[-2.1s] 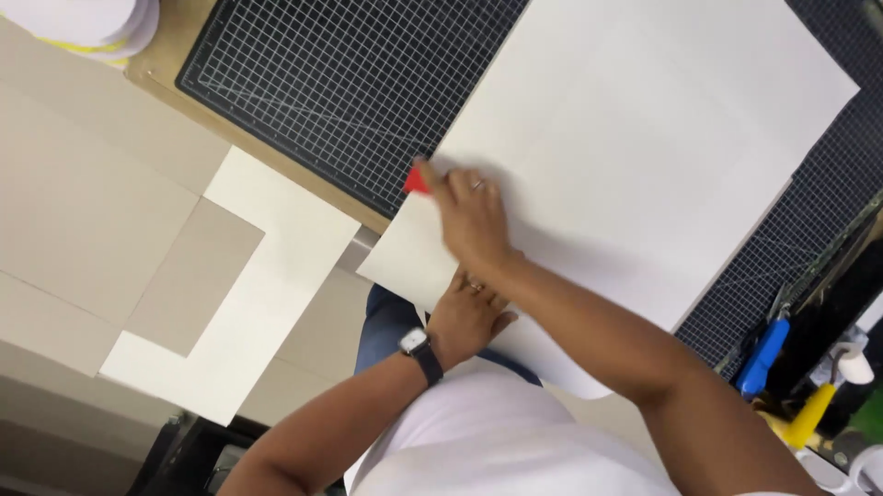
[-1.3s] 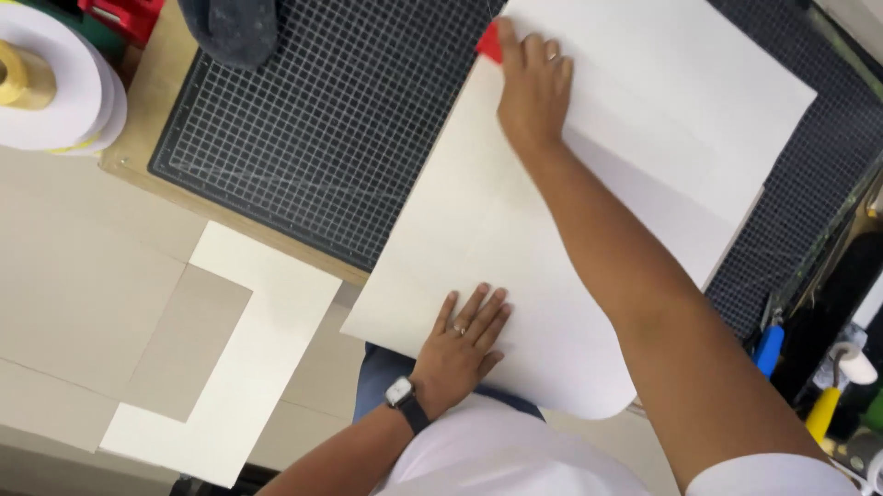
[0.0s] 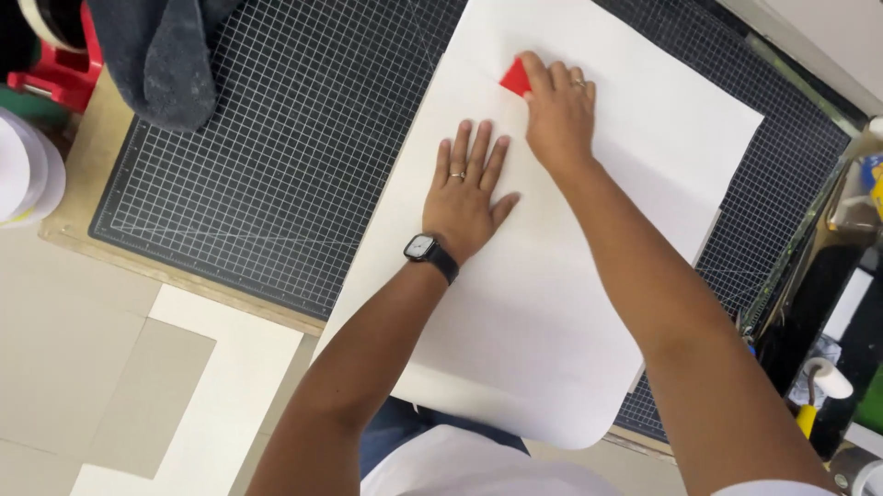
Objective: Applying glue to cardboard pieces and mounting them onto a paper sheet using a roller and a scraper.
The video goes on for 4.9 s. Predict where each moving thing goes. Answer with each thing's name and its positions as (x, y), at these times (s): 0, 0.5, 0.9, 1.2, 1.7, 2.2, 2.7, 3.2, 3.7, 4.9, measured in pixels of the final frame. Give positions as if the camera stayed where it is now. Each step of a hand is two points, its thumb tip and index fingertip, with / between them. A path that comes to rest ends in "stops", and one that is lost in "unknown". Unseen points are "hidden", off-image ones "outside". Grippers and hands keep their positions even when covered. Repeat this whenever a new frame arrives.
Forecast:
red plastic scraper: (516, 77) (463, 40) (522, 80) (447, 235) (429, 278) (411, 303) (413, 258) (381, 257) (451, 297) (489, 227)
left hand: (519, 193)/(505, 137) (514, 191)/(502, 138) (456, 266)/(450, 224) (437, 275)/(429, 230) (440, 352)/(433, 309) (421, 382)/(417, 336) (442, 360)/(441, 314) (420, 367)/(420, 325) stops
right hand: (533, 96)/(525, 57) (483, 63)/(473, 12) (533, 111)/(532, 60) (478, 240)/(456, 211) (459, 285)/(439, 257) (436, 311)/(419, 283) (434, 276)/(424, 238) (397, 287)/(383, 245) (464, 310)/(457, 280) (500, 250)/(494, 221)

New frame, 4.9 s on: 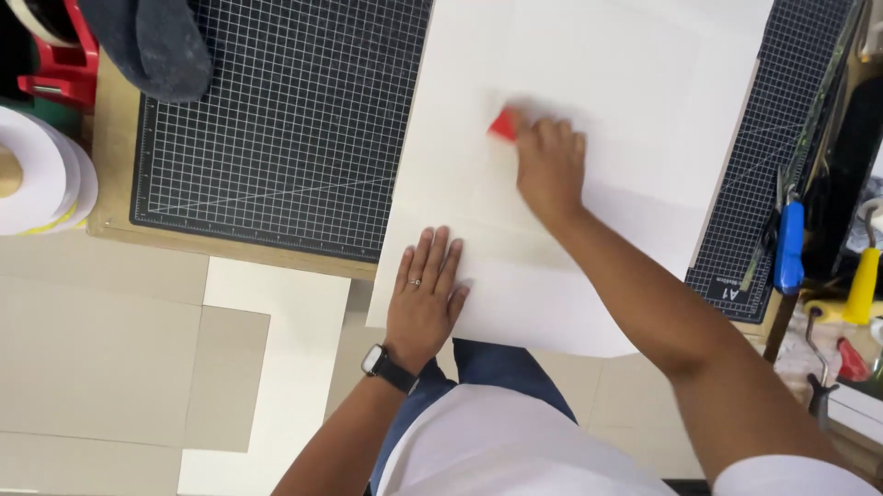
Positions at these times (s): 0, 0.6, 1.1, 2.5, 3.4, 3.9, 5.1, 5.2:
red plastic scraper: (504, 124) outside hidden (712, 6) (709, 176) (657, 201) (761, 269) (761, 269)
large white paper sheet with cardboard backing: (573, 138) (573, 138) (573, 138) (573, 138) (573, 138) (573, 138) (534, 191) (531, 194)
left hand: (467, 281)/(459, 236) (468, 274)/(460, 233) (466, 278)/(458, 234) (596, 201)/(595, 149) (532, 201)/(527, 156) (510, 209)/(502, 164) (393, 300)/(387, 290) (402, 296)/(396, 283)
right hand: (520, 146)/(507, 115) (491, 14)/outside unknown

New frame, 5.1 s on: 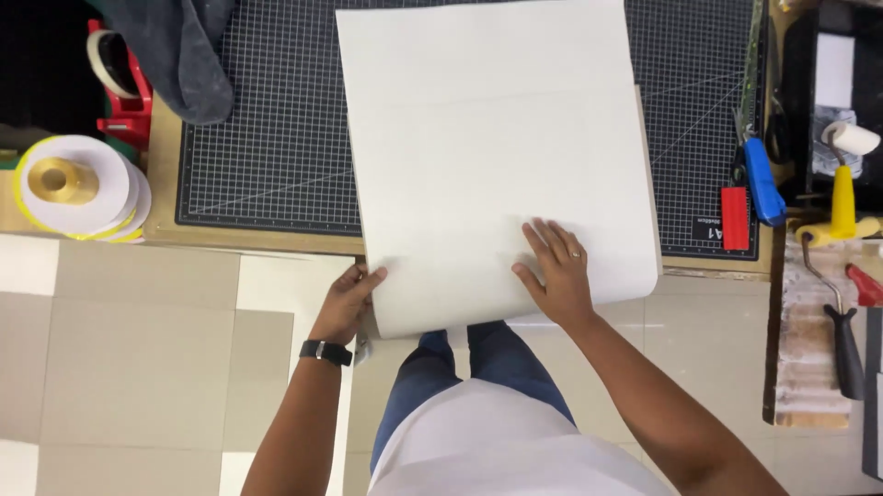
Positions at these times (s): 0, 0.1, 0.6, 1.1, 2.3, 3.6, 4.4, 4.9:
large white paper sheet with cardboard backing: (497, 165) (494, 169) (400, 109) hidden (486, 80) stops
small grey cardboard rectangle: hidden hidden hidden hidden outside outside (522, 78) (585, 93)
small grey cardboard rectangle: hidden hidden hidden hidden hidden hidden (554, 98) (513, 83)
left hand: (384, 270)/(381, 268) (390, 263)/(388, 259) (368, 79)/(331, 63) outside outside outside (524, 143)/(486, 99) (519, 126)/(491, 84)
right hand: (516, 264)/(523, 225) (532, 252)/(542, 214) (648, 186)/(660, 154) (813, 153)/(834, 127) (614, 102)/(629, 95) (519, 94)/(518, 80) (557, 114)/(556, 115) (627, 119)/(627, 118)

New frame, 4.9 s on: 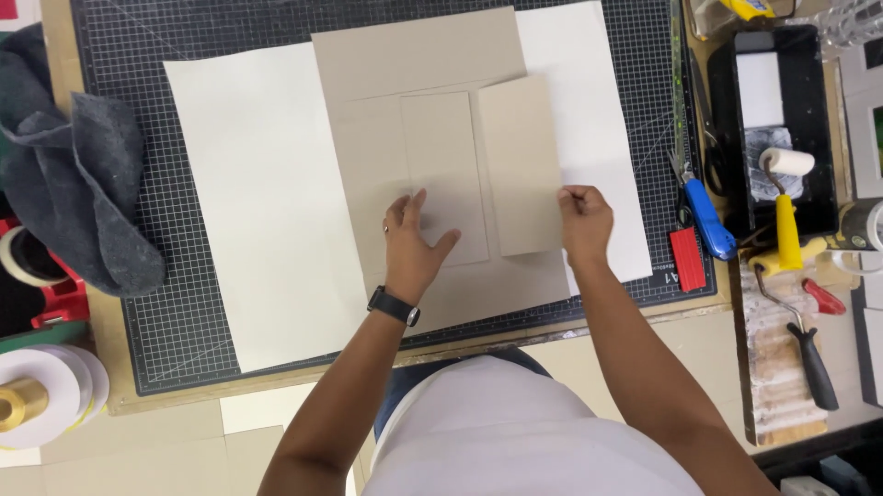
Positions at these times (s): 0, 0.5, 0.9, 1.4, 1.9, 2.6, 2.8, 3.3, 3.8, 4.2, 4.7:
white glue roller with yellow handle: (784, 204) (784, 204) (784, 204) (784, 204) (784, 204) (824, 184) (827, 136) (840, 155) (815, 142) (826, 137) (828, 141)
left hand: (457, 231)/(422, 191) (469, 214)/(456, 172) (488, 174)/(481, 134) stops
right hand: (566, 192)/(565, 189) (555, 194)/(553, 191) (555, 196)/(553, 193) (552, 195)/(552, 191) (575, 200)/(592, 176) (830, 205)/(839, 197) (831, 158)/(840, 137) (849, 173)/(836, 157) (827, 158)/(820, 143) (830, 159)/(826, 144) (838, 158)/(837, 143)

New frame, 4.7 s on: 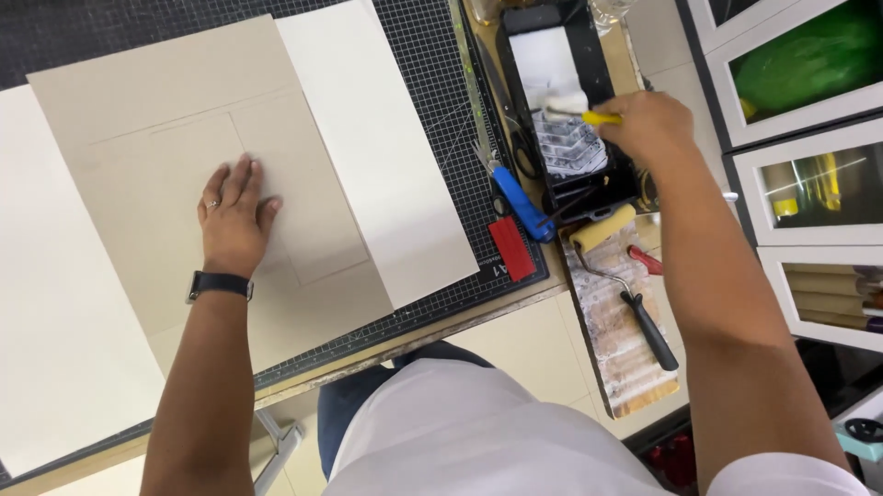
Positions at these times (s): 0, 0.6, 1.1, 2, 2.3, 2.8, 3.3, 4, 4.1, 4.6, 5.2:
white glue roller with yellow handle: (592, 117) (593, 132) (583, 102) (214, 165) (248, 254) (233, 246) (184, 206) (177, 268) (182, 261) (150, 194) (166, 213)
left hand: (276, 199)/(258, 164) (275, 199)/(257, 165) (277, 198)/(258, 166) (318, 307)/(292, 265) (316, 311)/(291, 267) (320, 311)/(294, 269) (322, 311)/(297, 270) (321, 309)/(309, 277) (323, 309)/(309, 277) (320, 311)/(296, 270) (317, 311)/(292, 268)
right hand: (602, 133)/(603, 117) (600, 141)/(601, 127) (584, 120)/(590, 95) (230, 181)/(238, 165) (257, 263)/(264, 246) (238, 250)/(255, 235) (202, 221)/(216, 204) (185, 273)/(203, 259) (188, 264)/(206, 251) (172, 209)/(185, 194) (182, 215)/(192, 204)

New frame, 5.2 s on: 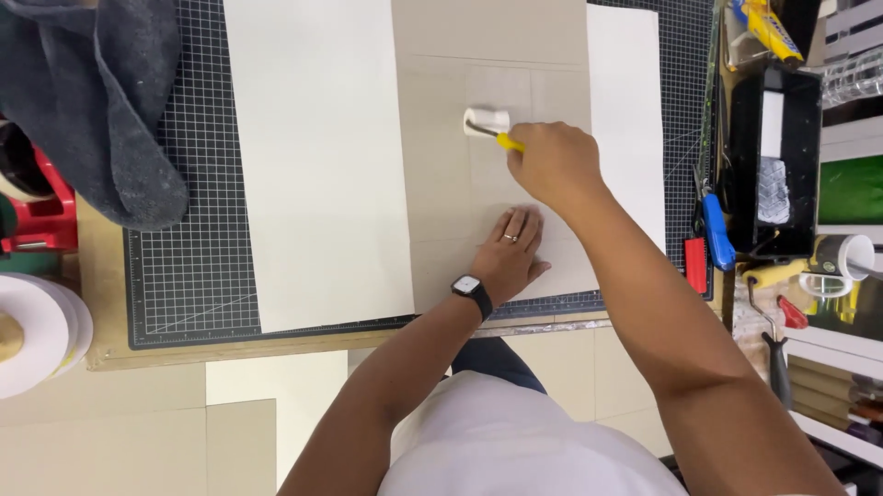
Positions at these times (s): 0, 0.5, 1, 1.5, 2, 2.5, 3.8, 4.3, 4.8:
white glue roller with yellow handle: (505, 141) (508, 189) (513, 217) (514, 240) (510, 207) (512, 239) (522, 277) (545, 218) (553, 244)
left hand: (550, 267)/(542, 223) (544, 278)/(538, 240) (489, 315)/(494, 279) (482, 305)/(483, 278) (482, 305)/(482, 279) (484, 305)/(481, 282) (481, 306)/(472, 286) stops
right hand: (518, 146)/(515, 140) (519, 202)/(520, 195) (526, 241)/(521, 234) (526, 261)/(525, 257) (522, 212)/(523, 215) (526, 243)/(520, 233) (539, 289)/(535, 275) (554, 238)/(548, 227) (567, 256)/(560, 244)

